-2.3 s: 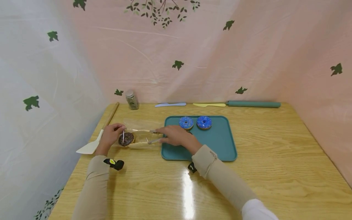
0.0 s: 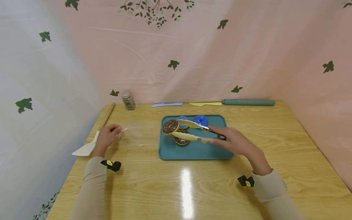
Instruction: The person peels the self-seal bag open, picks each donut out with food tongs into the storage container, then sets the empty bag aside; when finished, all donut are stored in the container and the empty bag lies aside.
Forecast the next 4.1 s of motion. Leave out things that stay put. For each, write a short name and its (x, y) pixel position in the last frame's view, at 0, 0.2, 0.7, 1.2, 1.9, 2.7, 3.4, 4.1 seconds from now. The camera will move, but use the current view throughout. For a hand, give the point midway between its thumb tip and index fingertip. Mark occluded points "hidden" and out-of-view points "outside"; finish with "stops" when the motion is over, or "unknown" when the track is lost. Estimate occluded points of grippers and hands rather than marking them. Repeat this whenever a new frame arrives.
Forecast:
food tongs with cream tips: (200, 133) (210, 132) (226, 137) (229, 142) (232, 146) (248, 133) (260, 130) (263, 131)
chocolate sprinkled donut: (171, 127) (181, 125) (199, 128) (201, 135) (203, 137) stops
right hand: (210, 135) (220, 135) (236, 140) (239, 145) (241, 149) (257, 137) (264, 137) (267, 140)

